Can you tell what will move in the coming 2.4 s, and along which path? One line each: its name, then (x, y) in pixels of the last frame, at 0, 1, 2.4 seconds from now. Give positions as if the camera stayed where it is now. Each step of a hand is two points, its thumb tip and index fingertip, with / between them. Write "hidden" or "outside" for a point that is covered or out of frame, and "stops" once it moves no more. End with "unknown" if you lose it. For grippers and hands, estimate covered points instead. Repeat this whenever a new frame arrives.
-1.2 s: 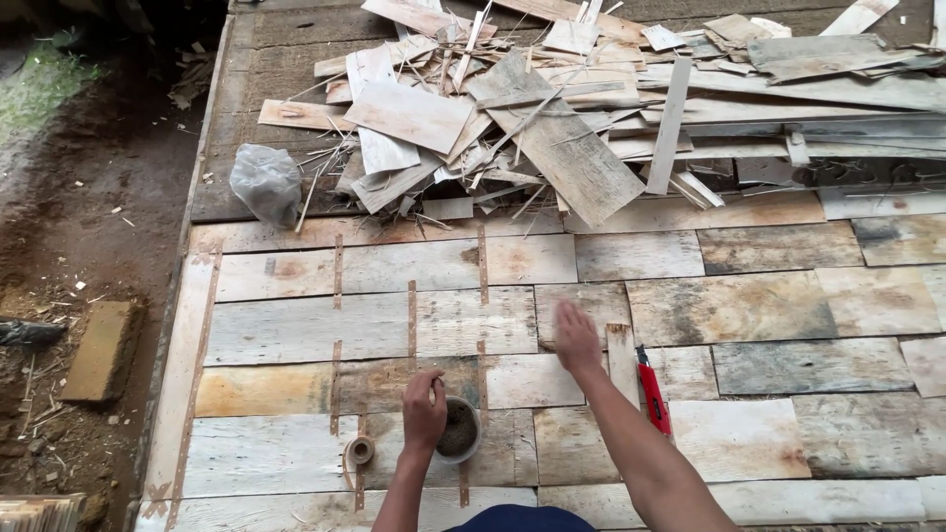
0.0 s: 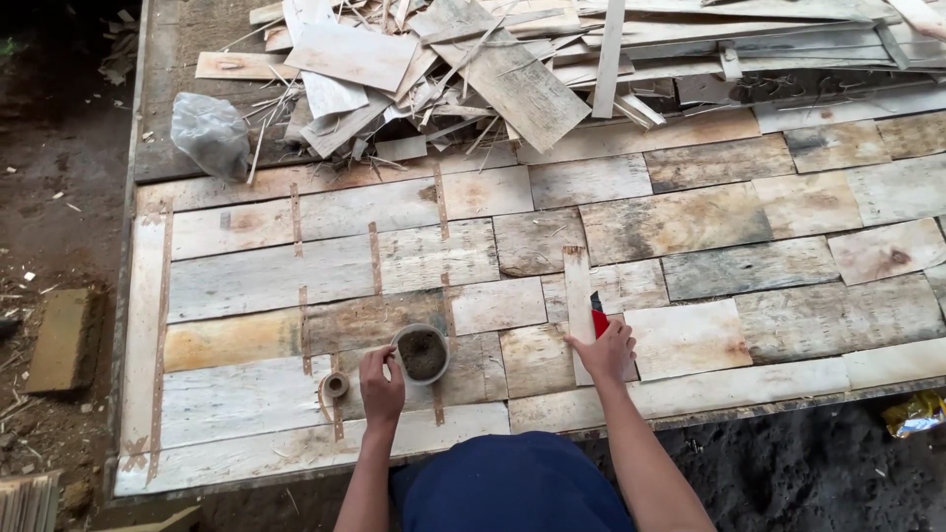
red utility knife: (600, 322) (599, 351) (640, 379)
narrow pale wood veneer strip: (579, 310) (605, 320) (636, 360)
small brown tape roll: (336, 387) (336, 387) (352, 402)
left hand: (390, 358)/(397, 349) (331, 420)/(326, 410) (366, 406)/(362, 405)
right hand: (567, 335)/(609, 324) (581, 350)/(612, 343) (461, 404)/(461, 407)

